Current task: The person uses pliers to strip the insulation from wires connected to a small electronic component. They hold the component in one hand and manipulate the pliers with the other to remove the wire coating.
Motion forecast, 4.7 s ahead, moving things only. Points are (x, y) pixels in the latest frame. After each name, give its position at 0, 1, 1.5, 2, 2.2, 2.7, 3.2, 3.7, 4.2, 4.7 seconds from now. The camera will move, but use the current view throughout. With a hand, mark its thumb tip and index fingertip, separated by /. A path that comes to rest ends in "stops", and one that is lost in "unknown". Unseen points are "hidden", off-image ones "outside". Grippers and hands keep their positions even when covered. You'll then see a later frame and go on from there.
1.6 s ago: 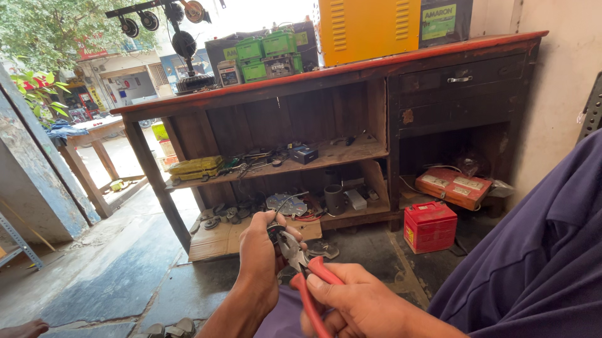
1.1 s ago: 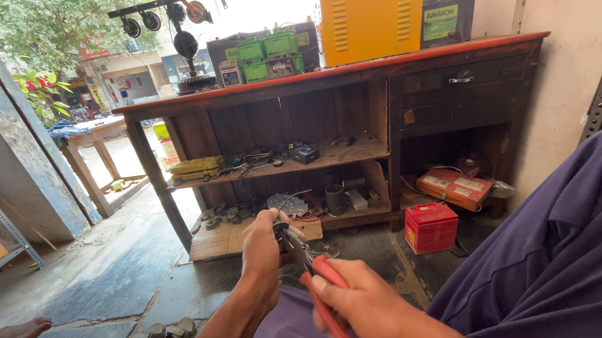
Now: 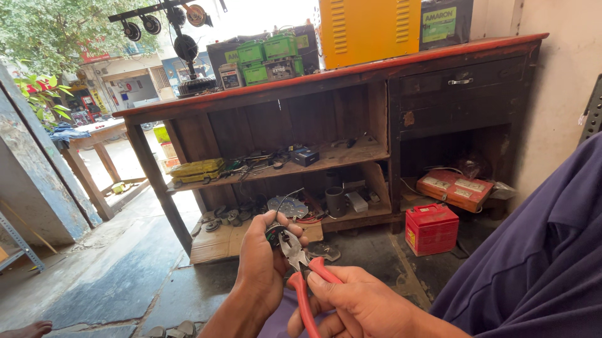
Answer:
red-handled pliers: (302, 267) (309, 265) (304, 266) (308, 267) (308, 267) (315, 267) (308, 267) (307, 267) (311, 269) (307, 276)
small round black component with wires: (276, 235) (281, 234) (278, 235) (282, 237) (283, 236) (288, 236) (280, 237) (280, 238) (285, 240) (286, 244)
left hand: (271, 214)/(283, 222) (271, 216)/(287, 225) (274, 210)/(284, 224) (277, 214)/(288, 229) (277, 216)/(289, 229) (281, 221)/(293, 234) (276, 220)/(287, 231) (277, 218)/(288, 229) stops
right hand: (315, 272)/(294, 289) (313, 288)/(318, 303) (310, 283)/(300, 291) (306, 288)/(305, 300) (313, 288)/(310, 298) (327, 294)/(337, 281) (313, 291)/(314, 296) (318, 269)/(301, 289) (313, 291)/(318, 299) (306, 292)/(308, 300)

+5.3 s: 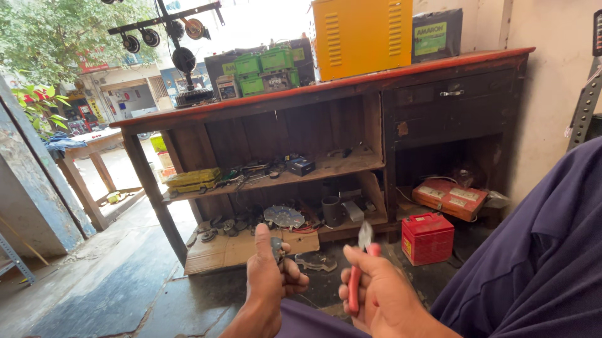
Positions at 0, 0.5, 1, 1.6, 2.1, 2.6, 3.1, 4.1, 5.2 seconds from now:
red-handled pliers: (363, 253) (359, 261) (357, 262) (357, 258) (361, 255) (366, 244) (381, 255) (372, 259) (368, 262)
small round black component with wires: (277, 250) (280, 248) (313, 248) (290, 285) (276, 247) (275, 249) (276, 256) (334, 267) (326, 266)
left hand: (260, 223)/(288, 250) (288, 228)/(298, 259) (329, 249)/(319, 246) (299, 301)/(286, 293) (292, 242)/(291, 256) (287, 239)/(295, 251) (281, 237)/(296, 262) (322, 235)/(339, 264) (336, 247)/(329, 269)
right hand: (348, 248)/(349, 259) (343, 256)/(349, 269) (342, 267)/(346, 272) (340, 269)/(344, 270) (343, 265)/(347, 261) (346, 248)/(351, 238) (368, 244)/(366, 236) (344, 264)/(351, 259) (338, 268)/(337, 264)

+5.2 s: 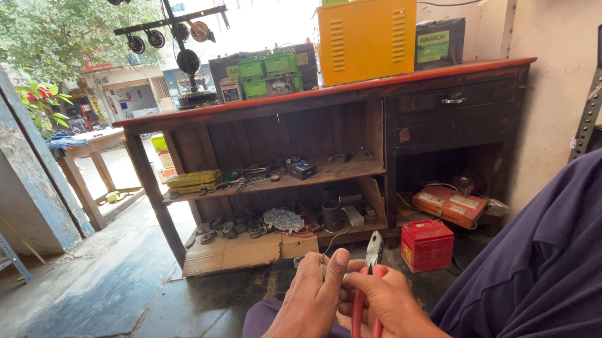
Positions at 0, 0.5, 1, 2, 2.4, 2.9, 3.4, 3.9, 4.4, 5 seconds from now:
red-handled pliers: (371, 267) (371, 263) (374, 269) (371, 262) (372, 264) (370, 265) (367, 261) (361, 288) (301, 294) (299, 297)
small round black component with wires: (328, 269) (329, 268) (330, 270) (327, 264) (329, 267) (326, 268) (323, 266) (291, 260) (277, 261) (280, 265)
left hand: (339, 251)/(331, 273) (344, 246)/(337, 271) (345, 251)/(335, 273) (341, 247)/(338, 271) (345, 249)/(333, 269) (338, 248)/(334, 273) (338, 246)/(333, 272) (286, 237)/(298, 254) (276, 238)/(284, 249) (284, 236)/(284, 256)
right hand: (340, 273)/(339, 268) (346, 261)/(344, 261) (352, 270)/(346, 267) (346, 265)/(347, 262) (344, 262)/(348, 265) (342, 264)/(348, 265) (339, 267)/(346, 262) (348, 274)/(344, 282) (299, 317)/(290, 312) (298, 311)/(291, 314)

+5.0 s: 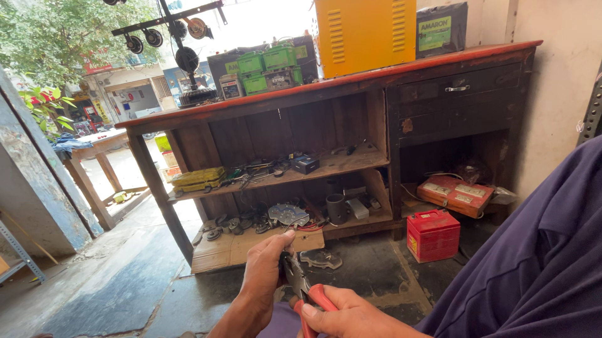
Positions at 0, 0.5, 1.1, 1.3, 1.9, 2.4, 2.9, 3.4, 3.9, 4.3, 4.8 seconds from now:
red-handled pliers: (304, 294) (309, 291) (317, 292) (317, 293) (307, 292) (309, 296) (306, 290) (308, 286) (314, 292) (309, 290) (307, 285)
small round black component with wires: (284, 262) (290, 261) (297, 259) (298, 260) (294, 262) (295, 264) (290, 259) (290, 259) (297, 259) (286, 258) (285, 258)
left hand: (288, 234)/(288, 254) (296, 235)/(293, 256) (299, 240)/(294, 261) (298, 240)/(292, 264) (295, 243)/(298, 258) (296, 244)/(298, 260) (292, 239)/(294, 256) (292, 237)/(295, 252) (296, 242)/(298, 261) (288, 236)/(290, 254) (288, 238)/(294, 255)
right hand: (303, 308)/(297, 311) (310, 303)/(302, 310) (314, 313)/(325, 313) (320, 318)/(330, 302) (312, 298)/(299, 309) (309, 313)/(306, 321) (312, 295)/(296, 310) (317, 293)/(302, 305) (311, 310)/(312, 312) (304, 313)/(307, 314) (314, 287)/(296, 304)

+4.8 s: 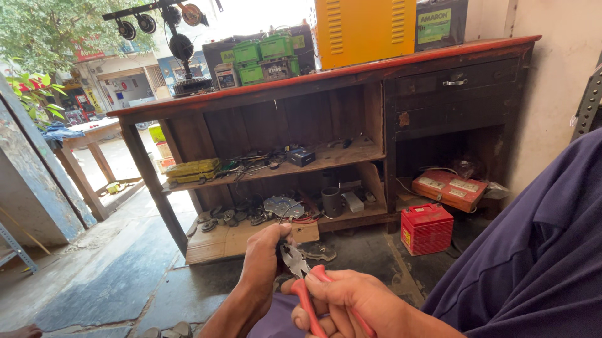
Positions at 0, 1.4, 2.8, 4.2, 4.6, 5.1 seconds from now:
small round black component with wires: (281, 246) (289, 252) (288, 252) (284, 251) (288, 253) (290, 255)
left hand: (285, 226)/(290, 243) (293, 231)/(291, 251) (299, 232)/(297, 246) (297, 229)/(294, 244) (300, 233)/(295, 252) (305, 238)/(300, 255)
right hand: (310, 274)/(292, 291) (307, 294)/(308, 301) (309, 298)/(316, 303) (303, 296)/(307, 306) (302, 299)/(306, 309) (311, 284)/(299, 303)

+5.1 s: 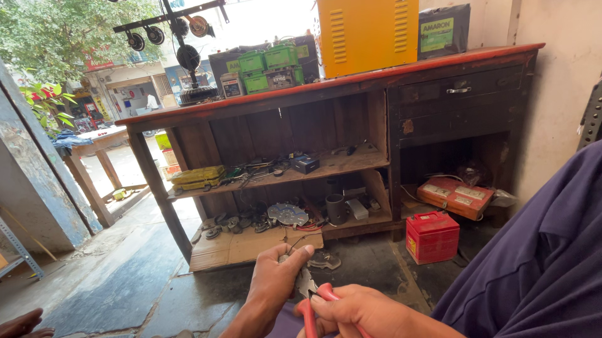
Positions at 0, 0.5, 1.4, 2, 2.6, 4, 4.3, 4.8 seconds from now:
left hand: (309, 249)/(304, 266) (308, 246)/(304, 263) (310, 249)/(307, 269) (306, 244)/(300, 263) (306, 244)/(304, 264) (299, 232)/(299, 261) (284, 220)/(296, 260) (285, 222)/(297, 267)
right hand: (315, 296)/(303, 315) (318, 289)/(299, 310) (310, 299)/(308, 320) (310, 296)/(309, 311) (310, 297)/(301, 312) (310, 291)/(303, 309) (303, 285)/(288, 309) (310, 301)/(312, 318)

